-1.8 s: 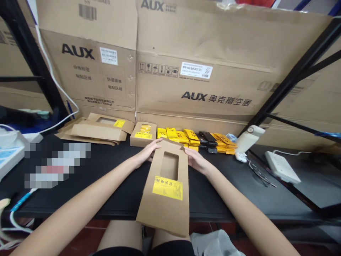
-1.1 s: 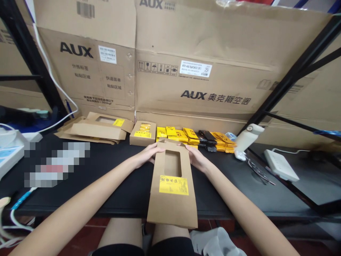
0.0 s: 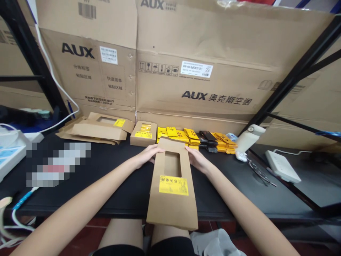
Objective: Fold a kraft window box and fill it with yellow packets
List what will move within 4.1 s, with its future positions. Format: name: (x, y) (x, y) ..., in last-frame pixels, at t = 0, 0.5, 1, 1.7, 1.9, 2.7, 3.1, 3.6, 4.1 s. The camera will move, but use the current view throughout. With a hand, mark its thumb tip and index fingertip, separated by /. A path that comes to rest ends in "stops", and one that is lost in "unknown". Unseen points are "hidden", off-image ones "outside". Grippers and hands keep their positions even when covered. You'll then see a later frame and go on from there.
kraft window box with yellow label: (173, 181) (172, 181) (170, 183) (158, 187) (159, 187) (163, 182) stops
left hand: (165, 150)/(167, 148) (165, 149)/(167, 147) (165, 151)/(165, 150) (164, 149)/(161, 146) (163, 149)/(163, 141) (162, 144)/(164, 137) (164, 144)/(168, 145) (164, 144)/(164, 146) (163, 145)/(164, 146)
right hand: (184, 147)/(178, 150) (183, 147)/(179, 149) (185, 144)/(186, 151) (180, 155)/(172, 153) (179, 156)/(171, 153) (180, 150)/(173, 149) stops

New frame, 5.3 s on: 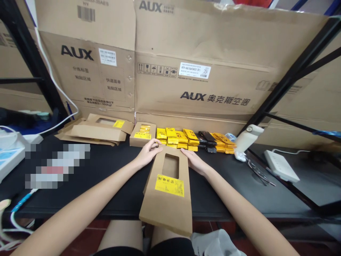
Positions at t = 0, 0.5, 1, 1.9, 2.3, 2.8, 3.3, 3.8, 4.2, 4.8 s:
right hand: (179, 149)/(173, 152) (179, 149)/(174, 152) (177, 154)/(174, 152) (179, 151)/(179, 153) stops

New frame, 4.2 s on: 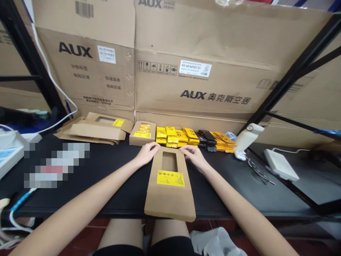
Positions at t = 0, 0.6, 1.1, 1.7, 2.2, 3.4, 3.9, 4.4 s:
kraft window box with yellow label: (170, 180) (170, 179) (171, 179) (171, 179) (171, 178) (177, 174) (179, 169) (171, 149)
left hand: (160, 146)/(161, 150) (160, 145)/(162, 148) (160, 144)/(161, 149) (160, 145)/(160, 149) (158, 144)/(160, 148) (162, 145)/(163, 144) (161, 143)/(162, 144) (149, 134)/(146, 131)
right hand: (180, 149)/(180, 150) (180, 148)/(182, 151) (178, 150)/(180, 151) (179, 150)/(181, 150) (180, 147)/(181, 153) (180, 150)/(179, 152) (183, 147)/(178, 147) (193, 139)/(182, 143)

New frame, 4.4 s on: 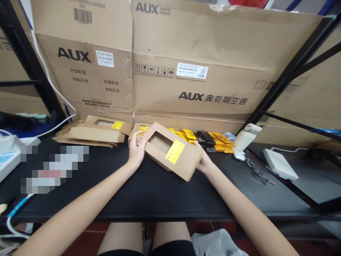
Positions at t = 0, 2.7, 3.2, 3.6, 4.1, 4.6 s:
kraft window box with yellow label: (169, 150) (182, 164) (171, 139) (173, 145) (172, 150) (169, 140)
left hand: (147, 135)/(145, 133) (166, 157)/(168, 155) (160, 144)/(159, 141) (164, 149)/(163, 145) (161, 147)/(164, 146) (141, 128)/(154, 132)

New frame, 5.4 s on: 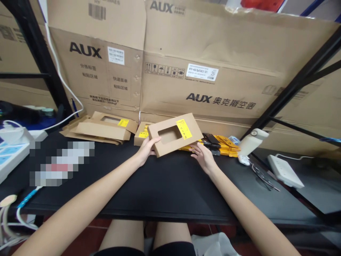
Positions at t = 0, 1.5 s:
kraft window box with yellow label: (174, 134) (155, 118)
left hand: (160, 137)/(160, 134) (133, 123)/(142, 122)
right hand: (197, 142)/(193, 143) (171, 134)/(168, 132)

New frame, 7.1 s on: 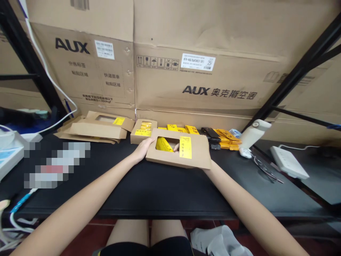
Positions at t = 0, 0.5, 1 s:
kraft window box with yellow label: (178, 149) (181, 157) (182, 157)
left hand: (154, 137)/(159, 139) (159, 140)/(163, 138) (160, 141)/(163, 136)

